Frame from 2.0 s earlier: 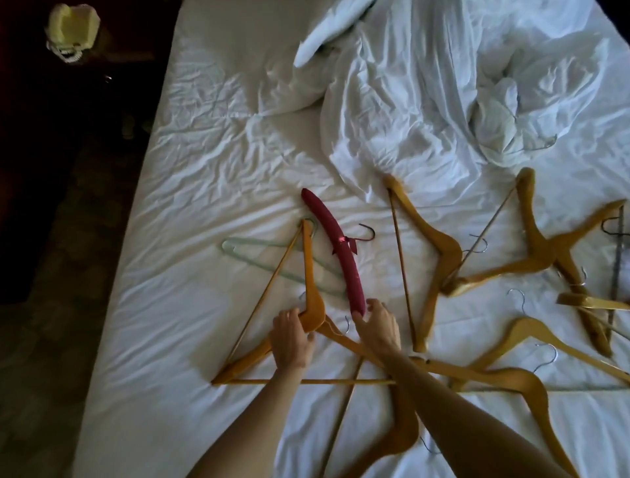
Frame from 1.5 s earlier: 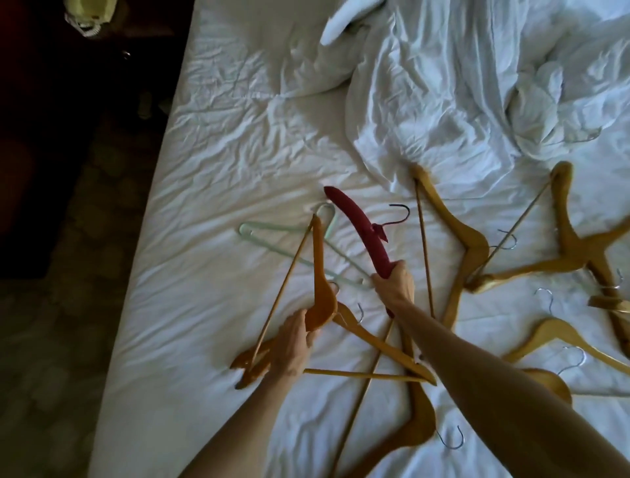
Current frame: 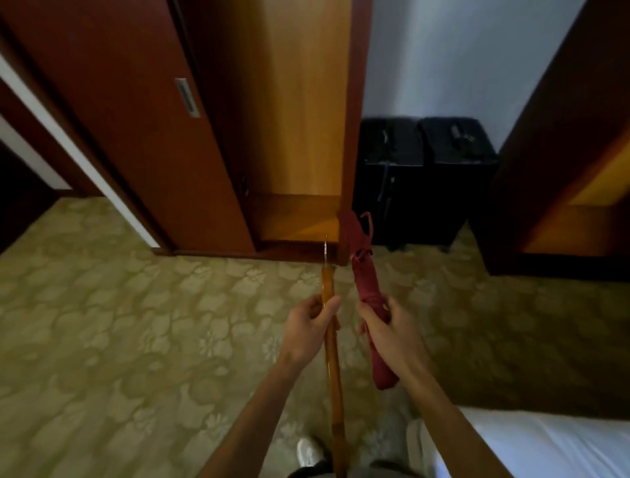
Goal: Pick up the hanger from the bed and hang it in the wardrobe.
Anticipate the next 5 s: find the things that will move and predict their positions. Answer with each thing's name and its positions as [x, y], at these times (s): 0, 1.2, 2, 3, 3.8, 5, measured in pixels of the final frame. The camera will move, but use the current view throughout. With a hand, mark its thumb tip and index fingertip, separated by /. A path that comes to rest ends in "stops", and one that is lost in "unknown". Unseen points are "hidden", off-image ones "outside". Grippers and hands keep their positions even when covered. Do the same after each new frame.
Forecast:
brown wooden hanger: [329, 296] outside outside outside hidden hidden
dark red padded hanger: [364, 271] outside outside outside hidden hidden
left hand: [336, 299]/[337, 311] outside outside outside [309, 203]/[304, 204] [384, 390]/[376, 385]
right hand: [357, 305]/[360, 303] outside outside outside [310, 221]/[310, 222] outside

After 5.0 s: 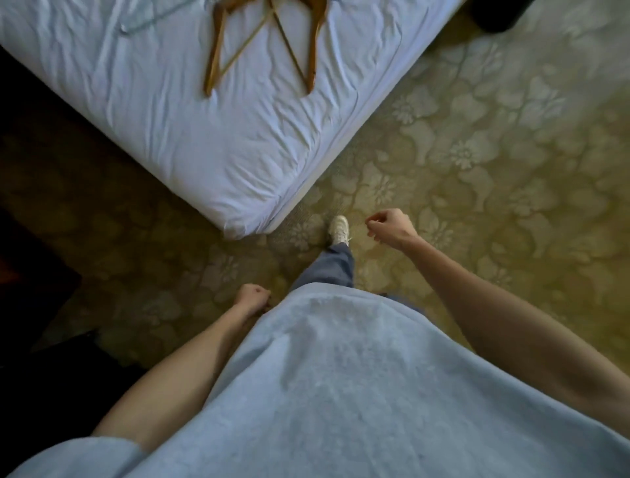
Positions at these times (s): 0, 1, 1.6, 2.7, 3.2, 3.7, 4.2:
brown wooden hanger: [246, 126] [246, 126] hidden outside outside [378, 38] [403, 226]
light wooden hanger: [229, 89] [229, 89] hidden outside outside [313, 16] [311, 208]
left hand: [265, 296]/[269, 307] outside outside outside outside outside [538, 108]/[538, 103]
right hand: [373, 224]/[366, 227] outside outside outside outside outside [525, 71]/[508, 86]

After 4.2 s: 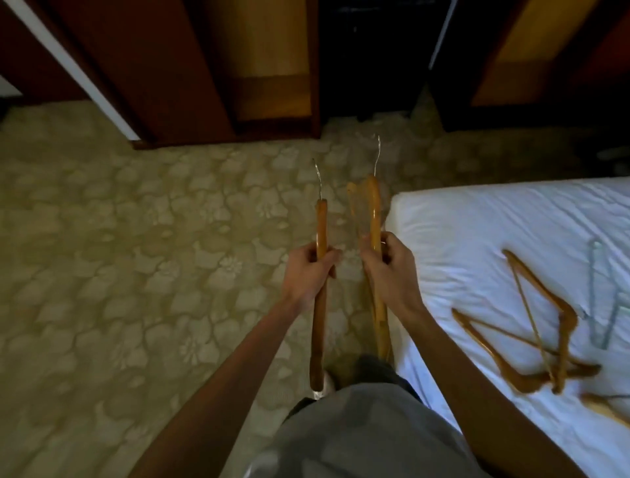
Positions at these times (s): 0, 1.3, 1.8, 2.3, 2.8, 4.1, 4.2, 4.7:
brown wooden hanger: [321, 241] outside outside outside outside outside hidden hidden
light wooden hanger: [375, 227] outside outside outside outside outside hidden hidden
left hand: [337, 252]/[338, 263] outside outside outside outside outside outside [246, 23]/[241, 20]
right hand: [364, 241]/[363, 239] outside outside outside outside outside outside [255, 38]/[252, 43]

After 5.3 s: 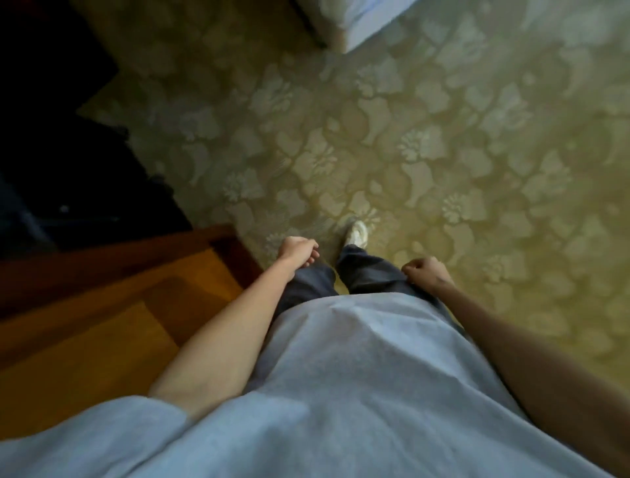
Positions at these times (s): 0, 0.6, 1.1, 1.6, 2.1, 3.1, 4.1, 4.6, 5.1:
left hand: [313, 248]/[317, 252] [343, 153]/[347, 159] outside outside outside outside outside outside outside
right hand: [408, 271]/[403, 277] [488, 137]/[477, 143] [622, 22]/[605, 32] outside outside outside outside outside outside

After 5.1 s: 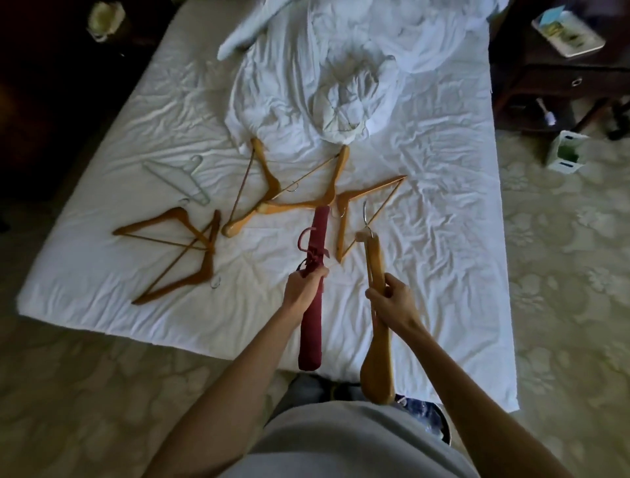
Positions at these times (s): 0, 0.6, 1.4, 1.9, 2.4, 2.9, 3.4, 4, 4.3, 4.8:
crimson padded hanger: [314, 271] [157, 385] outside outside outside outside outside hidden hidden hidden
wide-shouldered wooden hanger: [376, 271] [181, 323] outside outside outside outside outside hidden hidden hidden
left hand: [328, 272]/[326, 289] [169, 378]/[170, 383] outside outside outside outside outside unknown
right hand: [369, 294]/[375, 296] [169, 361]/[180, 357] outside outside outside outside outside unknown

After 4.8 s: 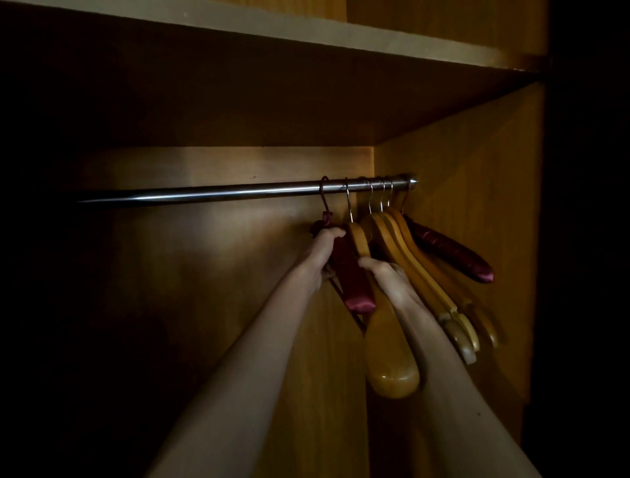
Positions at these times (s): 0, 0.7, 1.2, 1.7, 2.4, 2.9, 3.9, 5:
wide-shouldered wooden hanger: [364, 258] [368, 263] [385, 326] hidden hidden hidden hidden hidden
left hand: [344, 232]/[346, 241] [345, 238]/[346, 249] outside outside unknown
right hand: [352, 260]/[354, 265] [382, 265]/[373, 271] outside outside unknown

